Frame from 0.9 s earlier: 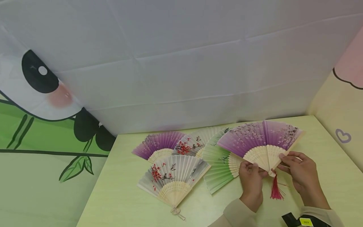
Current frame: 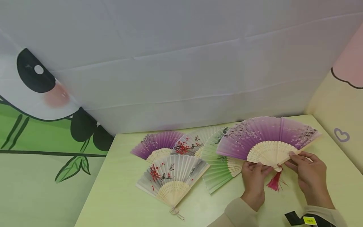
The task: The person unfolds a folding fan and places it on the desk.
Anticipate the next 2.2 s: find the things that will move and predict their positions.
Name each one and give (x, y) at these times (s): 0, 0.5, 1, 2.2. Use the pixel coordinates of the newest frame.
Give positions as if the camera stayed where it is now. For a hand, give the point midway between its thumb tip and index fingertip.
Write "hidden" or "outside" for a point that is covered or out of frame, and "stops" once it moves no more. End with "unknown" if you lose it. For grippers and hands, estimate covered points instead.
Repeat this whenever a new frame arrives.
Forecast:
purple floral folding fan with red tassel: (271, 141) (277, 140) (284, 139) (296, 145)
left hand: (254, 160) (258, 157) (265, 158) (271, 165)
right hand: (287, 151) (295, 152) (303, 152) (312, 154)

